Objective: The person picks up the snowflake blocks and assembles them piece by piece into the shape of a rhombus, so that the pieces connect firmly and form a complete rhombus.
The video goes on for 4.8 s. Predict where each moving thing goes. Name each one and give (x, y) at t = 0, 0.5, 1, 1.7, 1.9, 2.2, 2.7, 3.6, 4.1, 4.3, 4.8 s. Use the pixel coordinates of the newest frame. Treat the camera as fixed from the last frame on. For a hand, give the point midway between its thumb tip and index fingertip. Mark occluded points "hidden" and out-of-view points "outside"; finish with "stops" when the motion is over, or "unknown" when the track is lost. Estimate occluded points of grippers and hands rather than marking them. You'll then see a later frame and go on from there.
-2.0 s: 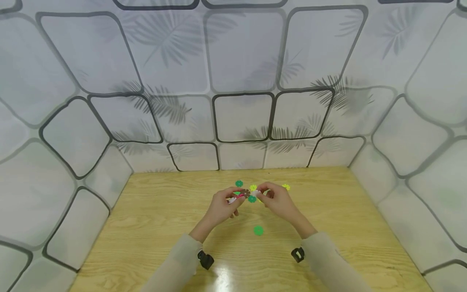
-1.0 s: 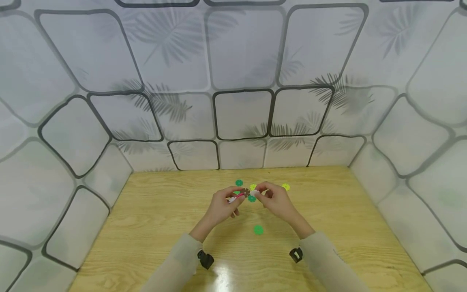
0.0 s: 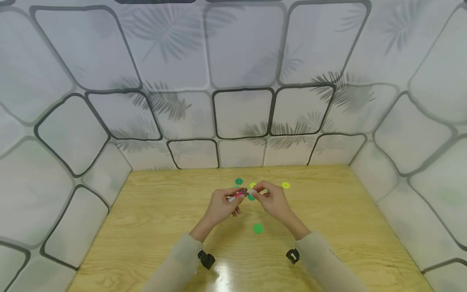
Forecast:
pink snowflake block: hidden hidden hidden (277, 199) (277, 199) (277, 199) (278, 200) (268, 189) (260, 190) (258, 191) (256, 192)
right hand: (251, 193) (250, 192) (265, 188) (279, 197) (278, 199) (278, 198) (278, 199) (267, 188) (259, 187) stops

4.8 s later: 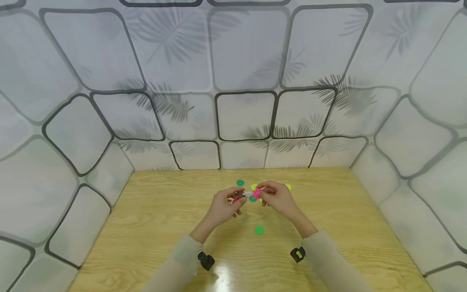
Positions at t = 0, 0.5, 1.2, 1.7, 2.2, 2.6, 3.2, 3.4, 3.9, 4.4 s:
white snowflake block: (247, 194) (249, 194) (247, 194) (244, 198) (243, 199) (240, 196) stops
pink snowflake block: (257, 194) (256, 194) (254, 194) (251, 198) (251, 198) (247, 195) stops
right hand: (257, 191) (256, 191) (254, 191) (251, 194) (253, 196) (256, 197) (259, 221) (259, 223) (258, 229) (262, 223)

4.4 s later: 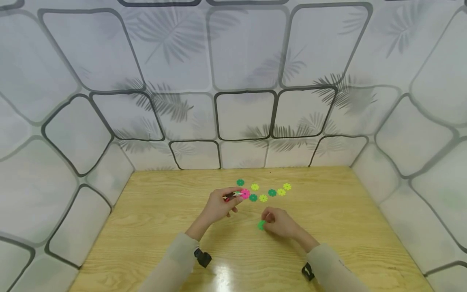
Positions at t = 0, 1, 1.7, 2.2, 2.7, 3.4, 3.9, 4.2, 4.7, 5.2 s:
light green snowflake block: (262, 225) (262, 200) (260, 193) (260, 192) (260, 193) (258, 194) (257, 196) (255, 196) stops
right hand: (262, 223) (263, 199) (261, 192) (261, 191) (261, 194) (257, 197) (257, 197) (255, 198) (266, 195) (277, 195)

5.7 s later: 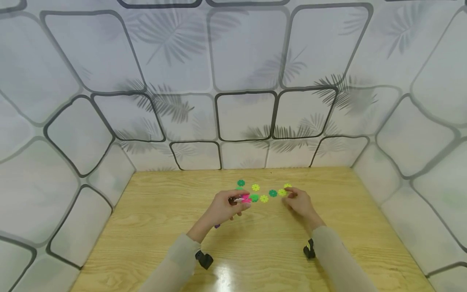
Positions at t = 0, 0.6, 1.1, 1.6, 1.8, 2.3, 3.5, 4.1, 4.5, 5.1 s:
yellow snowflake block: (282, 192) (282, 192) (282, 194) (283, 195) (283, 195) (281, 196) (261, 192) (259, 192) stops
right hand: (283, 194) (282, 192) (281, 195) (282, 195) (282, 196) (281, 195) (262, 190) (260, 190) stops

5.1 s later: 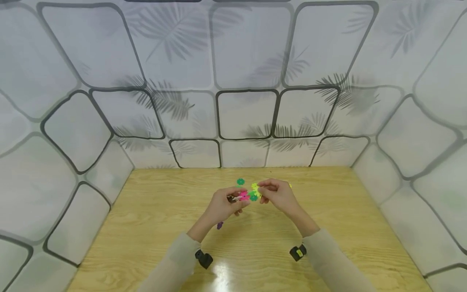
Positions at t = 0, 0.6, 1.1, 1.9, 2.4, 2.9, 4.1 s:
chain of snowflake blocks: (235, 199) (236, 213) (237, 217) (238, 215) (236, 211) stops
white snowflake block: (237, 199) (239, 206) (239, 212) (238, 212) (236, 208) stops
pink snowflake block: (244, 196) (246, 202) (245, 208) (242, 206) (240, 202) stops
light green snowflake block: (252, 194) (252, 196) (250, 200) (245, 198) (242, 193) stops
yellow snowflake block: (256, 191) (255, 191) (252, 193) (248, 190) (244, 185) stops
left hand: (249, 195) (246, 193) (250, 194) (246, 191) (243, 187) stops
right hand: (258, 188) (257, 187) (253, 190) (265, 189) (268, 195) (267, 198) (266, 200)

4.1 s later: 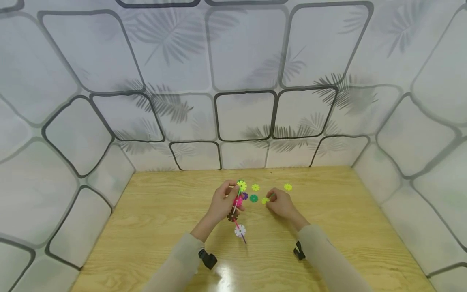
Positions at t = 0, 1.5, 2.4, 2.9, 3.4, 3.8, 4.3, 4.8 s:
yellow snowflake block: (266, 200) (252, 191) (250, 191) (250, 190) (250, 189) (247, 191) stops
right hand: (267, 201) (255, 194) (253, 197) (253, 197) (251, 196) (249, 196) (267, 190) (274, 193)

